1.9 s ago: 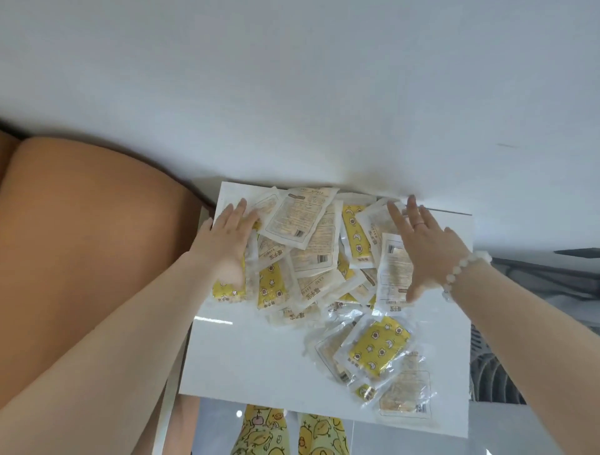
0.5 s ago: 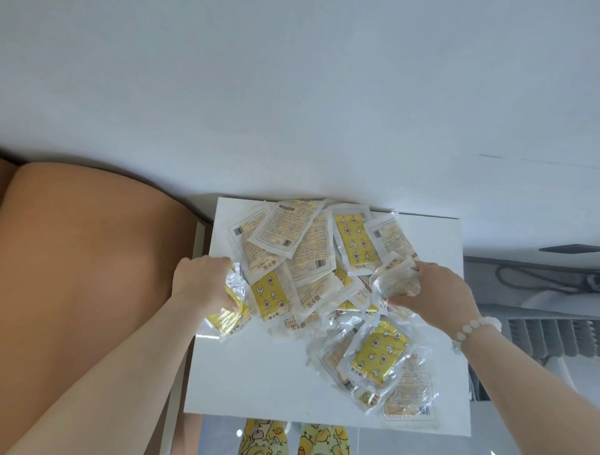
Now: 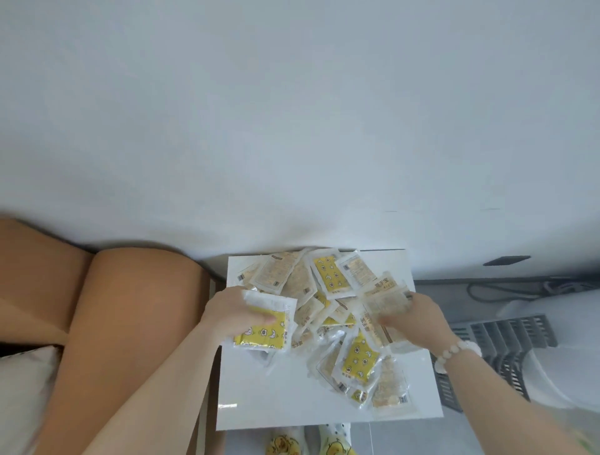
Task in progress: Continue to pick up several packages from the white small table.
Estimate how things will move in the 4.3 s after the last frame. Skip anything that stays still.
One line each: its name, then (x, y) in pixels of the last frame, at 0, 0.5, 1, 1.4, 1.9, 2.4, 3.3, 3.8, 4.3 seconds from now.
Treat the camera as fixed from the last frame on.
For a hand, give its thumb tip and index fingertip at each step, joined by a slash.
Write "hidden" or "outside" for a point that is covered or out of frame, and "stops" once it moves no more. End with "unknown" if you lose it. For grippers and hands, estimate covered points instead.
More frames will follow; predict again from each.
bunch of yellow-patterned packets: (264, 324) (357, 245) outside outside hidden hidden hidden hidden hidden
bunch of white printed packets: (386, 308) (478, 291) outside outside hidden hidden hidden hidden hidden
left hand: (275, 317)/(261, 303) (377, 227)/(338, 224) outside/(589, 275) outside unknown
right hand: (376, 316)/(392, 313) (455, 280)/(465, 280) outside outside unknown

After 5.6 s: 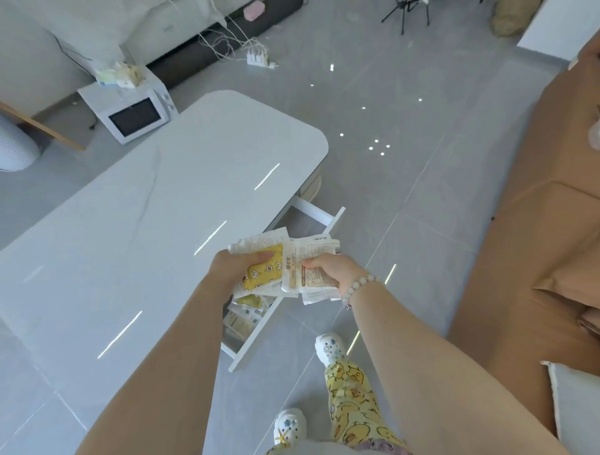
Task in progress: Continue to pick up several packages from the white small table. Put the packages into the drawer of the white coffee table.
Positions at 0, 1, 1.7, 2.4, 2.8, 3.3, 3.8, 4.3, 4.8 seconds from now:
bunch of yellow-patterned packets: (262, 265) (245, 274) (254, 287) (253, 284) (253, 284) (253, 284) hidden hidden hidden
bunch of white printed packets: (310, 267) (264, 263) (265, 274) (275, 273) (275, 273) hidden hidden hidden hidden
left hand: (276, 258)/(263, 257) (250, 281)/(248, 290) (260, 290)/(248, 295) (252, 289)/(234, 296) (206, 254)/(204, 263) (31, 297)/(45, 313) outside unknown
right hand: (298, 265)/(306, 266) (259, 272)/(272, 265) (263, 281)/(269, 268) (278, 261)/(275, 249) (217, 233)/(215, 235) (53, 246)/(62, 253) outside unknown

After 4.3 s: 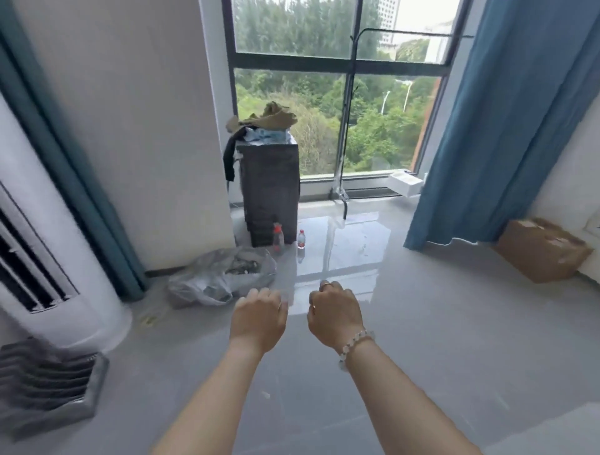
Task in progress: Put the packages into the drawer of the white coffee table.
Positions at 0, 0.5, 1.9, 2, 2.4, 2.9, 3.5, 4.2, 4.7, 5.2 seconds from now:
left hand: (284, 302)/(273, 311) (107, 308)/(100, 319) outside outside outside outside outside outside outside outside
right hand: (310, 299)/(310, 297) (136, 297)/(140, 299) outside outside outside outside outside outside outside outside

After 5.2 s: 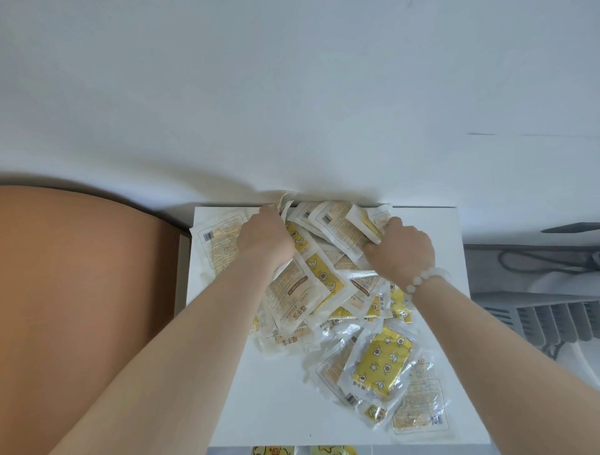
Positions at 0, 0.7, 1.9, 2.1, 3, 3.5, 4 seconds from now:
bunch of yellow-patterned packets: (282, 220) (268, 210) hidden hidden hidden hidden hidden
bunch of white printed packets: (371, 225) (425, 258) hidden hidden hidden hidden hidden
left hand: (273, 236)/(266, 218) (267, 234)/(262, 236) unknown
right hand: (372, 239)/(390, 234) (436, 285)/(437, 276) unknown

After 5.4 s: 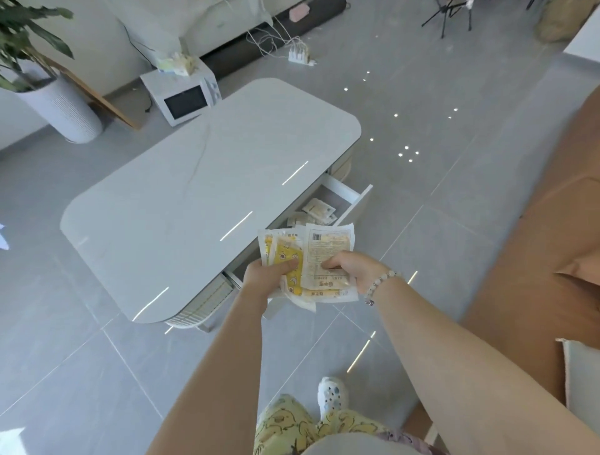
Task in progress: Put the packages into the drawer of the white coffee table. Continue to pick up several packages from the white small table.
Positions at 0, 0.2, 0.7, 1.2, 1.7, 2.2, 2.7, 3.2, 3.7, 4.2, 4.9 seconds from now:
bunch of yellow-patterned packets: (286, 264) (291, 262) (292, 207) (314, 211) (306, 213) (312, 220) (315, 220) (315, 220) hidden hidden hidden
bunch of white printed packets: (329, 261) (332, 266) (324, 217) (339, 220) (318, 206) (324, 215) (328, 213) (328, 213) hidden hidden hidden
left hand: (299, 262)/(291, 260) (304, 261)/(296, 259) (301, 209)/(294, 205) (319, 210)/(314, 216) (310, 214)/(307, 217) (315, 222)/(310, 223) (320, 225)/(309, 232) (274, 188)/(267, 194) (172, 130)/(171, 150) outside/(14, 278) unknown
right hand: (322, 268)/(315, 262) (323, 272)/(319, 266) (314, 219)/(316, 222) (331, 223)/(338, 228) (321, 210)/(323, 206) (322, 219)/(326, 219) (326, 218)/(334, 208) (300, 152)/(296, 154) (182, 102)/(190, 112) (32, 199)/(41, 212) outside

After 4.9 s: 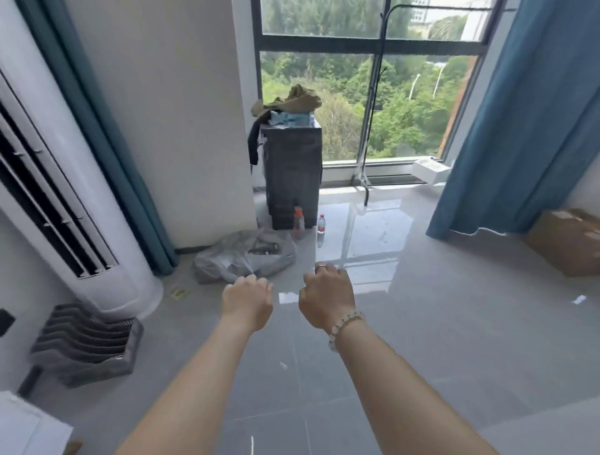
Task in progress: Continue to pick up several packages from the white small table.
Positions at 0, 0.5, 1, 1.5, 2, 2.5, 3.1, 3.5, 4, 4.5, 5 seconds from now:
left hand: (268, 278)/(262, 284) (139, 294)/(133, 308) (13, 318)/(9, 345) outside outside outside outside outside outside outside outside
right hand: (306, 281)/(308, 278) (176, 275)/(181, 279) (55, 294)/(68, 303) outside outside outside outside outside outside outside outside

